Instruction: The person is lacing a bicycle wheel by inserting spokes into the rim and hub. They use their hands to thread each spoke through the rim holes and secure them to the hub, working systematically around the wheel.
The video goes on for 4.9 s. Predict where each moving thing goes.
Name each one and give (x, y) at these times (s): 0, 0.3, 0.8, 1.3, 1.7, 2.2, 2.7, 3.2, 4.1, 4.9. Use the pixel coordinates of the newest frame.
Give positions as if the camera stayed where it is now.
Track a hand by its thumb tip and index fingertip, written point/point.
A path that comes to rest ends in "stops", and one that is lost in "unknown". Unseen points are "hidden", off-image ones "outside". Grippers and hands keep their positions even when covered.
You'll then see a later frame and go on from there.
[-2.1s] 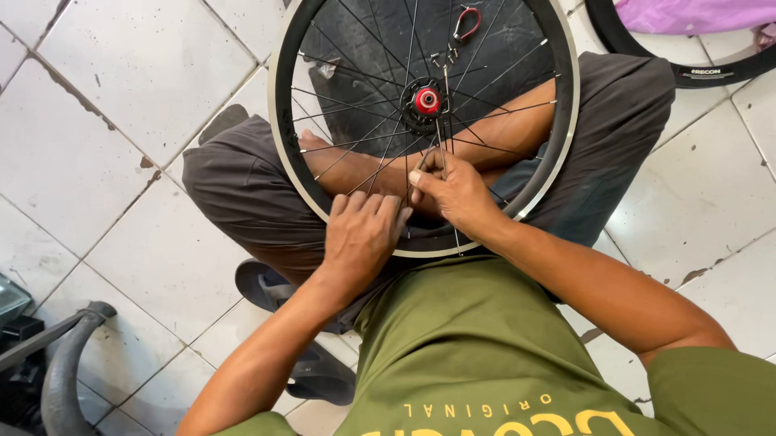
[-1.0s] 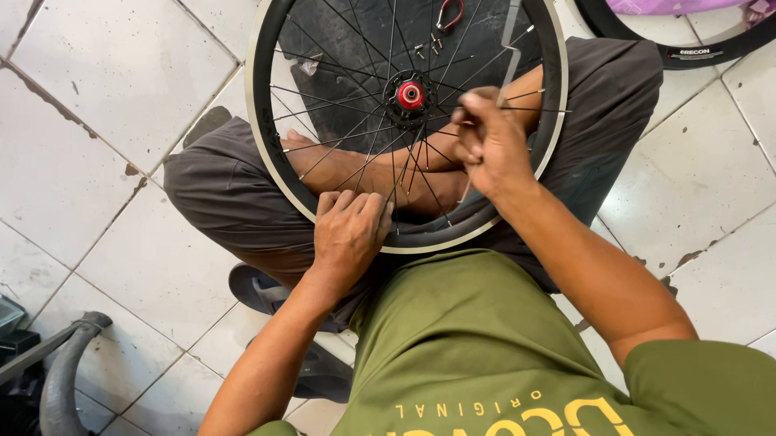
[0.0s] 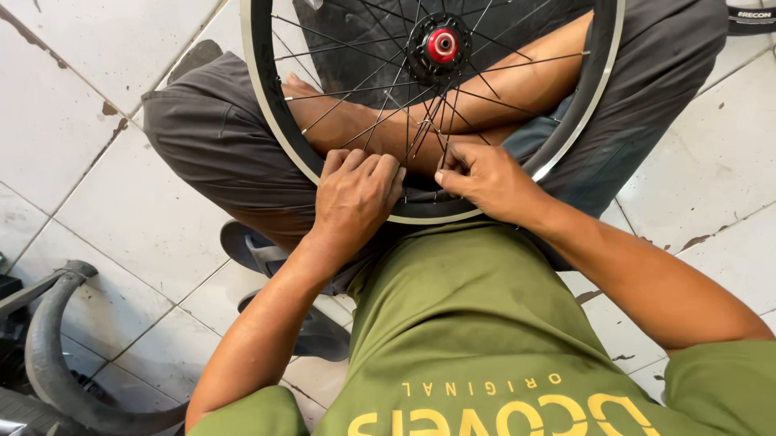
bent metal spoke nipple driver: (537, 133) (504, 141) (455, 153) (495, 42) (506, 47) (501, 52) (499, 91) (492, 84) (503, 87) (513, 120)
left hand: (403, 166)/(386, 178) (403, 170)/(398, 164) (451, 149)/(438, 158) (451, 159)/(433, 174) (449, 161)/(431, 177) (446, 162)/(430, 178) (446, 161)/(429, 176) (456, 164)/(440, 165) (490, 75)/(445, 27) (504, 104)/(477, 62)
right hand: (435, 173)/(446, 181) (436, 177)/(448, 185) (442, 182)/(455, 196) (471, 43)/(459, 30) (472, 47)/(471, 49) (469, 57)/(475, 66) (474, 110)/(477, 115) (472, 108)/(469, 107) (497, 111)/(485, 118) (508, 128)/(493, 135)

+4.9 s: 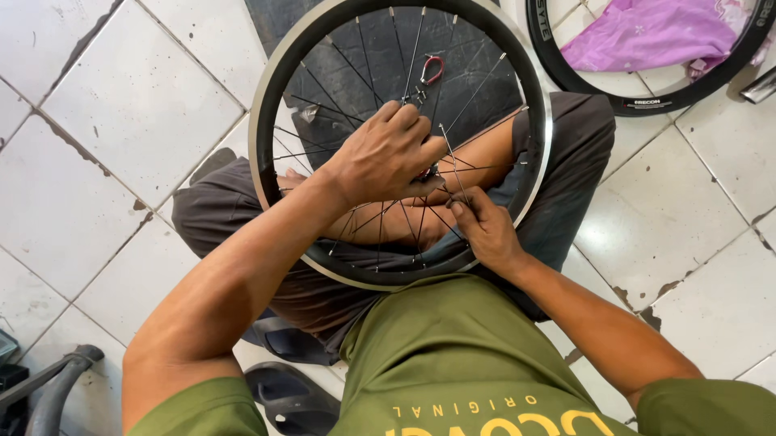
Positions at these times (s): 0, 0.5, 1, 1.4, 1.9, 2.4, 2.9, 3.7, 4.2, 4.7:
black spoked bicycle wheel with red hub: (404, 143) (401, 153) (408, 150) (406, 150) (420, 170) (431, 204) (440, 201) (445, 160) (422, 124) (415, 129)
bent metal spoke nipple driver: (462, 191) (462, 193) (463, 195) (463, 191) (471, 212) (477, 251) (486, 246) (483, 209) (445, 185) (440, 188)
left hand: (447, 180)/(423, 153) (440, 188)/(415, 147) (426, 183)/(418, 130) (267, 139)/(261, 136) (269, 131)/(270, 121) (253, 153)/(254, 132) (287, 132)/(300, 134) (317, 38)/(318, 68) outside/(323, 22) (390, 71)/(387, 62)
right hand: (459, 197)/(449, 203) (458, 203)/(448, 207) (460, 207)/(451, 208) (456, 204)/(449, 205) (468, 229)/(456, 233) (473, 282)/(459, 273) (479, 268)/(469, 267) (475, 235)/(464, 239) (438, 204)/(430, 216) (436, 205)/(427, 217)

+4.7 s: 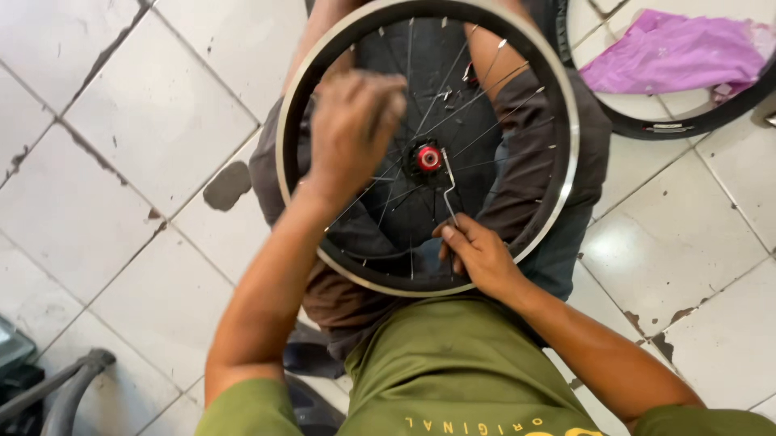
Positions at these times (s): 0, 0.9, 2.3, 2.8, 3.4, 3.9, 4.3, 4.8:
black spoked bicycle wheel with red hub: (428, 150) (427, 157) (421, 143) (426, 164) (425, 167) (436, 171) (446, 169) (439, 171)
bent metal spoke nipple driver: (451, 211) (492, 176) (549, 216) (590, 184) (595, 190) (585, 213) (596, 218) (589, 216)
left hand: (405, 100)/(402, 89) (404, 172)/(397, 166) (528, 125)/(515, 139) (551, 169)/(542, 173) (543, 175)/(533, 179) (561, 189)/(547, 193) (565, 199)/(555, 200) (558, 205)/(548, 205)
right hand: (446, 229)/(437, 239) (483, 185)/(464, 163) (551, 202)/(529, 187) (574, 179)/(574, 171) (572, 184)/(572, 181) (588, 208)/(579, 205) (579, 218)/(585, 219) (572, 223)/(583, 221)

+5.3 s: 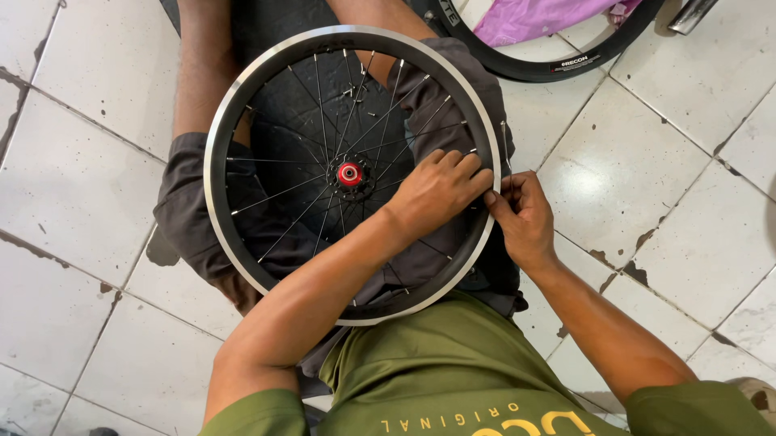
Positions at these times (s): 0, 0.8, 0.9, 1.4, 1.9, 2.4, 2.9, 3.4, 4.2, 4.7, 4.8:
bent metal spoke nipple driver: (509, 179) (566, 209) (570, 208) (578, 190) (578, 184) (570, 194) (573, 190) (576, 184) (567, 178) stops
left hand: (485, 178)/(477, 181) (470, 178)/(465, 183) (472, 176)/(465, 181) (472, 175)/(465, 178) (470, 177)/(465, 181) (472, 178)/(467, 184) (472, 178)/(466, 181) (471, 180)/(466, 177) (462, 179)/(458, 179) (465, 180)/(460, 177) (468, 183)/(463, 180)
right hand: (489, 192)/(501, 187) (544, 191)/(536, 185) (541, 194)/(534, 187) (530, 182)/(525, 179) (528, 175)/(524, 173) (521, 199)/(517, 199) (532, 186)/(529, 185) (534, 187)/(531, 192) (526, 173)/(525, 170) (521, 190)/(520, 185) (520, 188)/(521, 184)

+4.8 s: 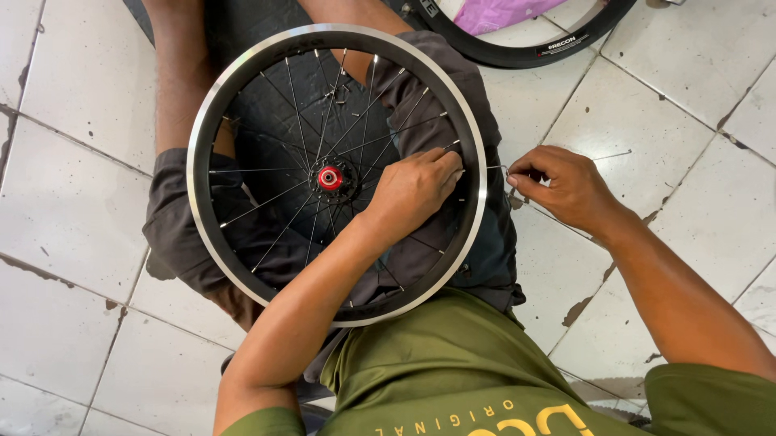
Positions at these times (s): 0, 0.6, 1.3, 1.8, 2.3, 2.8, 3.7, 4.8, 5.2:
black spoked bicycle wheel with red hub: (335, 177) (331, 179) (334, 180) (337, 179) (340, 176) (344, 176) (326, 188) stops
bent metal spoke nipple driver: (554, 168) (590, 172) (562, 166) (542, 186) (563, 131) (505, 153) (494, 234) (555, 179) (550, 191)
left hand: (455, 176)/(451, 173) (455, 177)/(449, 174) (455, 189)/(444, 192) (458, 184)/(439, 191) (456, 172)/(439, 183) (311, 106)/(311, 109) (445, 180)/(438, 185) (451, 182)/(441, 187) (448, 186)/(439, 191)
right hand: (510, 178)/(511, 174) (548, 176)/(550, 173) (510, 175)/(510, 175) (500, 196)/(516, 213) (532, 122)/(535, 123) (480, 150)/(493, 140) (461, 229)/(478, 222) (504, 178)/(499, 173) (502, 196)/(499, 192)

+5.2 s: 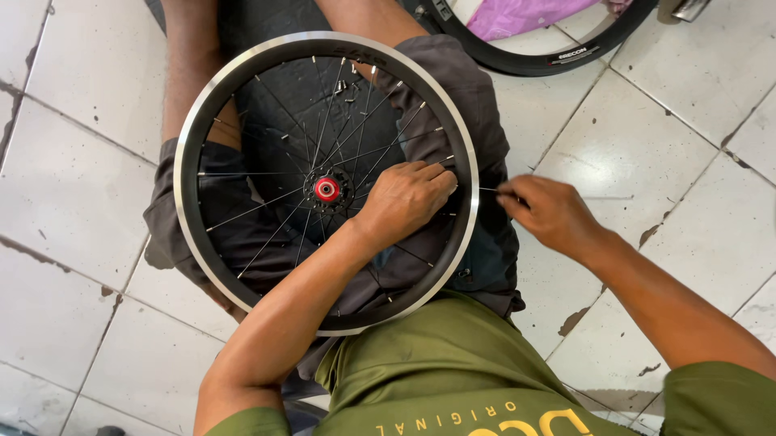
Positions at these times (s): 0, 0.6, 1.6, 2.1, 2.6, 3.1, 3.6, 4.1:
bent metal spoke nipple driver: (552, 196) (550, 212) (550, 205) (548, 200) (547, 199) hidden hidden hidden
left hand: (451, 186)/(441, 190) (456, 194)/(446, 199) (467, 187)/(459, 195) (464, 183)/(462, 187) (459, 182)/(456, 185) (460, 185)/(456, 188) (459, 184)/(456, 189) (465, 191)/(457, 197)
right hand: (504, 199)/(501, 195) (507, 214)/(505, 216) (498, 198)/(498, 198) (499, 197)/(498, 196) (487, 195)/(496, 197) (483, 197)/(492, 198) (481, 196)/(492, 199) (484, 199)/(498, 204)

